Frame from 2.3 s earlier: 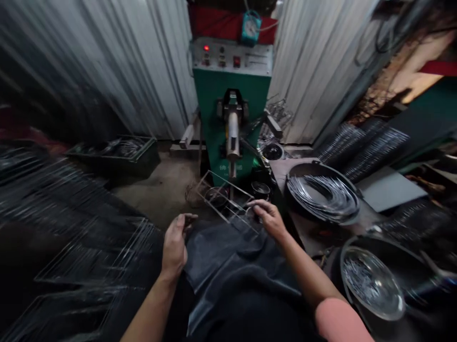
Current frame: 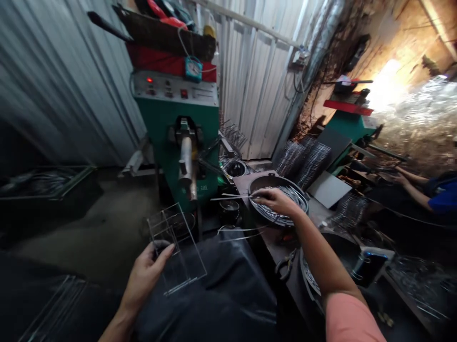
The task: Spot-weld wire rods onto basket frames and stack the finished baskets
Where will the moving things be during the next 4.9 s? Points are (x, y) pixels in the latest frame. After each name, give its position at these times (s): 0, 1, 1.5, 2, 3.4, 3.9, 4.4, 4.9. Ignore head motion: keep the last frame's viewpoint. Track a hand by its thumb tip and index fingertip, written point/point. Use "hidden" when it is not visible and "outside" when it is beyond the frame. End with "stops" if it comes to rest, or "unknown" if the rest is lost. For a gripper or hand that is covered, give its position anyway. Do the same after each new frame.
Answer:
rectangular wire basket frame: (176, 249) (176, 218) (174, 214) (175, 215) stops
curved wire rod: (246, 211) (211, 204) (210, 205) (210, 204) (210, 201) (210, 201) (208, 198) (212, 199)
curved wire rod: (248, 215) (213, 201) (214, 199) (217, 199) (216, 195) (215, 193) (223, 192) (237, 218)
left hand: (175, 243)/(173, 246) (174, 211)/(171, 215) (171, 208)/(169, 213) (173, 209)/(170, 214) (176, 204)/(173, 209) stops
right hand: (258, 198)/(254, 196) (211, 198)/(214, 200) (213, 196)/(213, 196) (214, 199)/(216, 198) (211, 194)/(211, 195) (211, 194)/(211, 195) (224, 194)/(218, 190) (235, 220)/(234, 213)

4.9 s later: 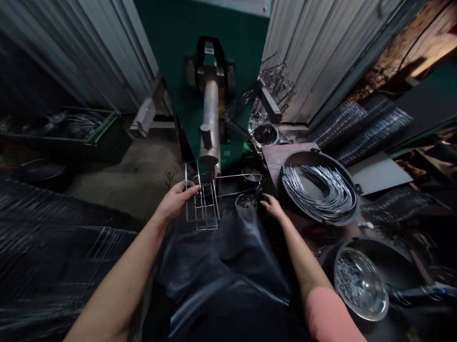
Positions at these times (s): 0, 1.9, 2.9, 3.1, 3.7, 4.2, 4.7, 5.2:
rectangular wire basket frame: (202, 198) (207, 204) (204, 196) (204, 195) (204, 194) (201, 187) stops
curved wire rod: (243, 183) (251, 181) (239, 180) (238, 177) (236, 176) (231, 173) (232, 169) (233, 168)
curved wire rod: (264, 199) (347, 166) (255, 192) (257, 192) (242, 188) (237, 184) (236, 181) (237, 179)
left hand: (201, 187)/(196, 189) (207, 192)/(199, 191) (201, 185)/(198, 190) (202, 185)/(198, 189) (201, 187)/(197, 191) (198, 183)/(194, 188) (197, 180)/(195, 184) (199, 176)/(196, 179)
right hand: (261, 202)/(261, 194) (361, 173)/(359, 167) (258, 192)/(257, 192) (253, 199)/(252, 200) (241, 186)/(238, 185) (238, 177)/(236, 178) (238, 171)/(237, 173) (238, 168)/(237, 170)

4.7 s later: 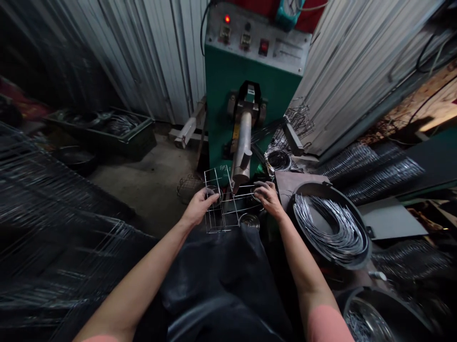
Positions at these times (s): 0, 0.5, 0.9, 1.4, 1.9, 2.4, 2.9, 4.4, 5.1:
rectangular wire basket frame: (221, 200) (221, 200) (220, 200) (210, 222) (178, 259) (188, 288) (193, 272) (220, 215) (222, 212)
curved wire rod: (250, 190) (251, 189) (249, 191) (245, 209) (229, 168) (245, 196) (249, 231) (248, 217) (252, 212)
curved wire rod: (251, 201) (252, 199) (251, 201) (245, 220) (231, 173) (247, 200) (246, 224) (247, 203) (249, 198)
left hand: (219, 194)/(215, 198) (221, 191)/(217, 193) (221, 191)/(217, 194) (209, 215)/(205, 217) (150, 228)/(151, 234) (174, 254)/(188, 261) (167, 274)/(174, 271) (217, 208)/(213, 194) (222, 202)/(219, 192)
right hand: (255, 192)/(253, 194) (255, 190)/(253, 191) (255, 190)/(253, 192) (248, 210)/(247, 212) (260, 260)/(262, 224) (231, 315)/(221, 311) (232, 276)/(223, 272) (244, 201)/(241, 201) (246, 195)/(243, 195)

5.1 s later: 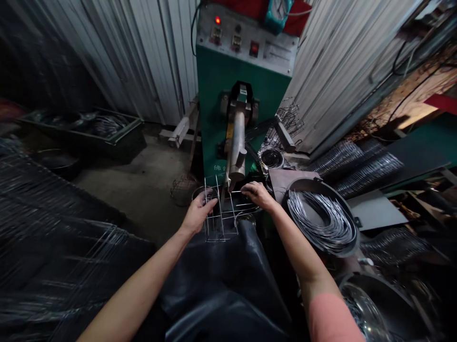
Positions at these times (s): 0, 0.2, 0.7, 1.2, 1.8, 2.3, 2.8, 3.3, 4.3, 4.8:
rectangular wire basket frame: (220, 210) (220, 210) (220, 209) (220, 203) (219, 200) (220, 202) (221, 210) (208, 217) outside (216, 329)
curved wire rod: (248, 208) (248, 207) (250, 207) (248, 202) (248, 199) (250, 202) (250, 210) (252, 204) (231, 201) (229, 205)
curved wire rod: (246, 195) (246, 194) (248, 193) (246, 190) (245, 186) (247, 187) (249, 194) (252, 197) (232, 196) (229, 202)
left hand: (219, 199)/(215, 190) (219, 199)/(215, 190) (219, 200)/(215, 195) (217, 196)/(213, 191) (217, 190)/(212, 186) (218, 192)/(214, 187) (220, 200)/(216, 194) (200, 211)/(198, 203) (203, 214)/(209, 200) (220, 213)/(224, 207)
right hand: (242, 192)/(239, 193) (241, 192)/(239, 193) (245, 198)/(251, 202) (240, 192)/(247, 196) (239, 185)/(246, 190) (240, 188)/(246, 193) (242, 195)/(249, 201) (261, 205)/(263, 200) (252, 210)/(243, 195) (244, 211)/(239, 204)

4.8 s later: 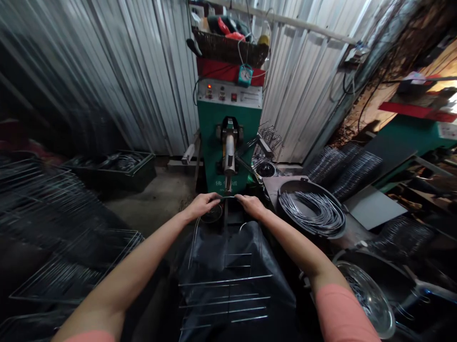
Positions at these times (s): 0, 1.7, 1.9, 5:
rectangular wire basket frame: (226, 290) (229, 268) (228, 268) (211, 285)
curved wire rod: (227, 198) (227, 192) (228, 192) (225, 189)
right hand: (239, 202)/(235, 198) (236, 195)/(233, 196) (235, 194)/(233, 195) (353, 301)/(355, 307)

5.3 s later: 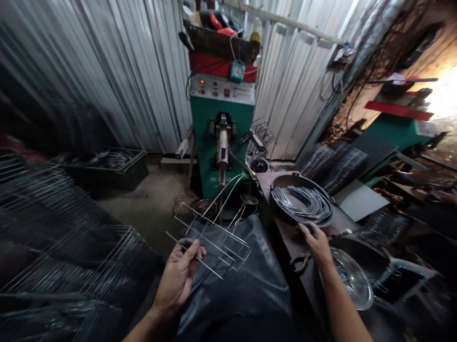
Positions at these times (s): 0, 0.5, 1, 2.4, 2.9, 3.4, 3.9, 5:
rectangular wire basket frame: (209, 239) (208, 223) (207, 218) (205, 205) (203, 205) (200, 202) (196, 211) (198, 246)
curved wire rod: (236, 179) (235, 184) (231, 186) (225, 179) (224, 180) (220, 180) (224, 185) (232, 192)
curved wire rod: (239, 182) (237, 187) (234, 188) (227, 182) (227, 182) (222, 183) (226, 189) (232, 194)
short metal wire piece: (299, 225) (238, 198) (232, 194) (226, 184) (228, 182) (224, 182) (228, 186) hidden
left hand: (200, 242)/(196, 245) (207, 229)/(204, 234) (204, 221)/(201, 226) (204, 205)/(200, 212) (201, 203)/(197, 210) (198, 199)/(194, 206) (197, 215)/(192, 220) (176, 264)/(187, 263)
right hand: (300, 227)/(298, 229) (237, 196)/(237, 202) (231, 192)/(231, 198) (226, 183)/(227, 187) (228, 179)/(229, 184) (223, 178)/(226, 183) (262, 229)/(264, 233) (225, 267)/(217, 261)

